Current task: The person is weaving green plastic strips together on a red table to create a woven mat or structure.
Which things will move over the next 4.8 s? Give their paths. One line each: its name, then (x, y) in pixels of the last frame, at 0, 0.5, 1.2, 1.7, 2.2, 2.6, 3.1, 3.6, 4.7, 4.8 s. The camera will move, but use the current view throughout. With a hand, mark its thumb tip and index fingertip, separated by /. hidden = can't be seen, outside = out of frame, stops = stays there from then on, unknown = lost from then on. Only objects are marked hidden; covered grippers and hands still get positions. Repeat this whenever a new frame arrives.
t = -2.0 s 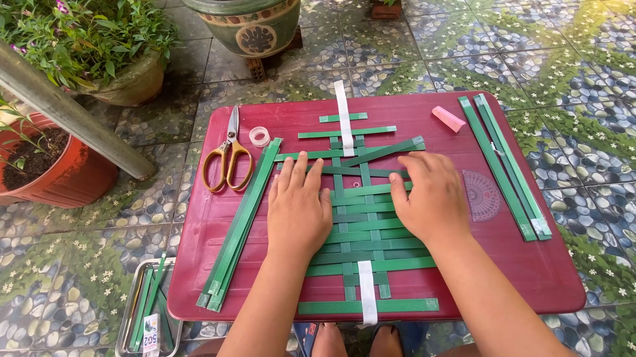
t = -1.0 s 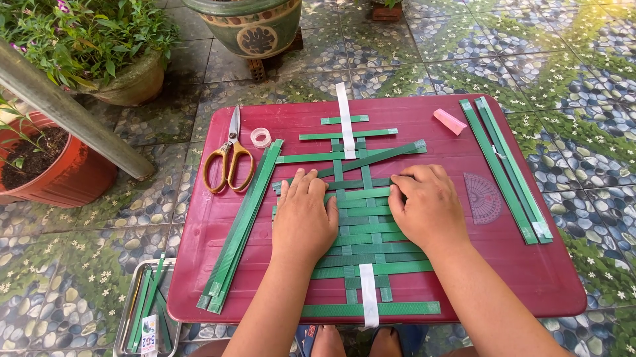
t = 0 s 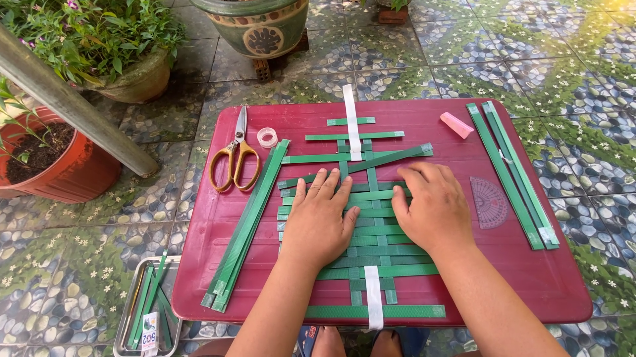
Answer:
dark green plastic strip: (358, 167) (359, 176) stops
green plastic strip: hidden hidden hidden hidden hidden hidden (258, 201) (356, 186) (378, 165) (378, 165)
left hand: (356, 206)/(350, 181) (356, 207)/(350, 180) (357, 207)/(347, 178) (358, 206)/(346, 177) (357, 208)/(346, 177) (278, 196)/(274, 175) (240, 223)/(240, 210) (313, 204)/(324, 196) (277, 174)/(271, 175) (279, 176)/(280, 181)
right hand: (398, 187)/(400, 174) (386, 194)/(390, 175) (387, 193)/(391, 181) (381, 197)/(386, 172) (369, 210)/(374, 180) (368, 209)/(374, 179) (386, 198)/(390, 169) (402, 185)/(398, 182) (444, 159)/(442, 171) (445, 159)/(443, 171)

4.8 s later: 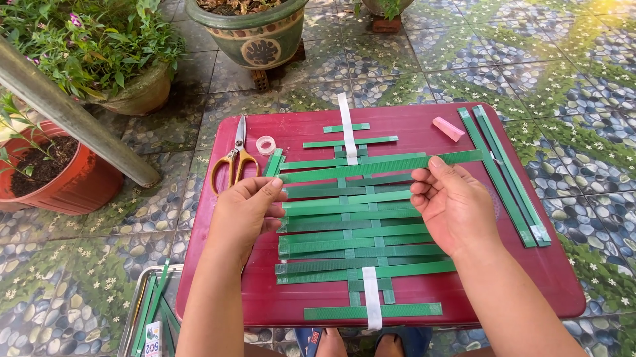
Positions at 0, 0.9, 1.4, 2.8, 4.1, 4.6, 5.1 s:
green plastic strip: (373, 168) (273, 175) (278, 175) (356, 174) stops
left hand: (278, 180)/(279, 185) (187, 178)/(192, 183) (204, 183)/(211, 183) (358, 200)/(347, 181) (375, 204)/(364, 183) (375, 207)/(364, 184) (336, 186)/(333, 170)
right hand: (437, 160)/(435, 172) (335, 236)/(357, 197) (335, 235)/(356, 196) (342, 242)/(355, 198) (372, 215)/(378, 180) (371, 215)/(380, 184) (367, 213)/(380, 183)

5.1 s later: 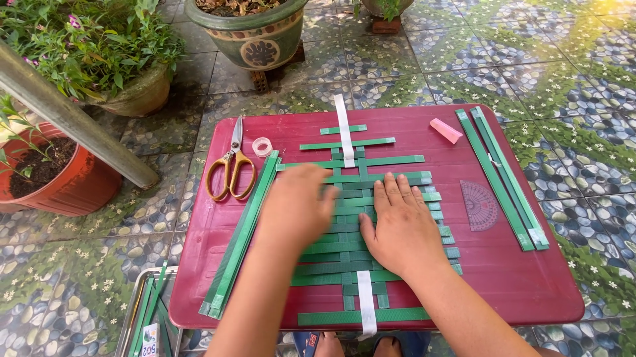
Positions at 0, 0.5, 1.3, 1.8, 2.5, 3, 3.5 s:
green plastic strip: hidden (248, 226) (388, 203) (398, 178) (446, 146) (430, 154) (368, 169)
left hand: (332, 189)/(330, 173) (241, 233)/(240, 227) (341, 215)/(343, 215) (350, 201)/(336, 184) (378, 221)/(340, 184) stops
right hand: (364, 217)/(378, 187) (378, 204)/(388, 175) (433, 168)/(420, 166) (453, 160)/(438, 163) (508, 121)/(494, 125) (482, 135)/(474, 134) (438, 157)/(440, 161)

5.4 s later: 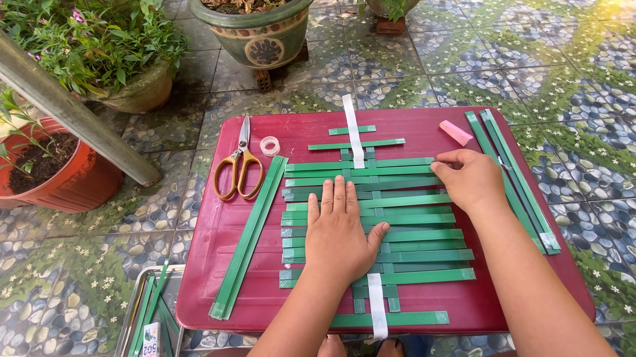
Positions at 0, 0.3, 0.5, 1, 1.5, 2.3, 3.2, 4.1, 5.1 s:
bundle of green plastic strips: (249, 237) (249, 237) (249, 237) (249, 237) (249, 237) (249, 237) (254, 231) (386, 213) (393, 209)
left hand: (388, 221)/(349, 186) (388, 222)/(349, 186) (388, 222)/(349, 186) (388, 221)/(349, 186) (387, 221)/(349, 186) (292, 173)/(281, 153) (247, 257)/(241, 250) (387, 232)/(396, 237) (373, 227)/(384, 223)
right hand: (436, 168)/(438, 160) (436, 169)/(439, 159) (434, 169)/(438, 160) (436, 180)/(426, 173) (433, 184)/(425, 173) (497, 159)/(489, 147) (552, 200)/(533, 187) (388, 234)/(385, 240) (417, 216)/(415, 214)

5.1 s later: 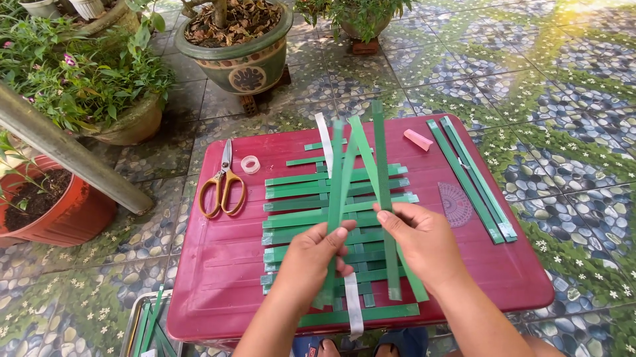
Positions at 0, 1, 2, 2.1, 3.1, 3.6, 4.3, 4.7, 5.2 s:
bundle of green plastic strips: (360, 210) (342, 227) (354, 213) (356, 216) (222, 123) (189, 161) (219, 174) stops
left hand: (342, 228)/(354, 224) (299, 242)/(286, 242) (328, 228)/(332, 218) (339, 235)/(347, 224) (253, 198)/(268, 206) (224, 216)/(235, 221) (241, 207)/(211, 212) (218, 215)/(215, 212) (215, 212)/(216, 213)
right hand: (381, 214)/(381, 213) (396, 222)/(402, 210) (373, 220)/(378, 202) (368, 223)/(373, 204) (378, 217)/(368, 200) (387, 213)/(376, 197) (393, 213)/(383, 193) stops

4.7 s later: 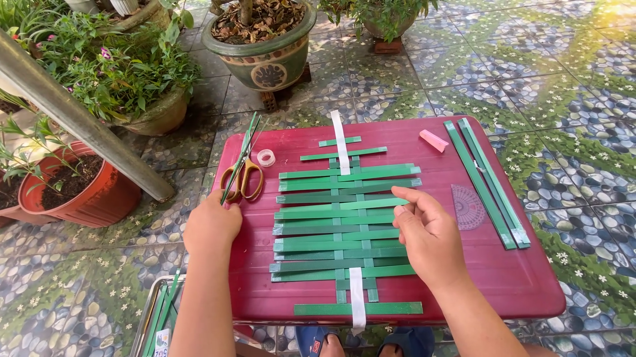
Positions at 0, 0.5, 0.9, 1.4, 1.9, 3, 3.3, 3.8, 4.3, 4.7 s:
bundle of green plastic strips: (238, 164) (239, 163) (238, 165) (259, 197) (260, 203) (268, 199) stops
thin stack of green plastic strips: (492, 181) (492, 181) (492, 181) (492, 181) (492, 181) (496, 176) (494, 163) (493, 177) stops
left hand: (234, 204)/(232, 201) (232, 202)/(232, 203) (230, 199)/(225, 198) (254, 222)/(248, 218) (255, 223)/(246, 214) (283, 211)/(277, 201) (316, 221)/(313, 208) stops
right hand: (403, 210)/(394, 191) (404, 210)/(394, 191) (406, 209)/(397, 189) (408, 208)/(400, 188) (435, 198)/(429, 178) (513, 217)/(516, 216) (525, 202)/(518, 198) (509, 212)/(513, 202) (508, 202)/(516, 197) (482, 204)/(490, 198)

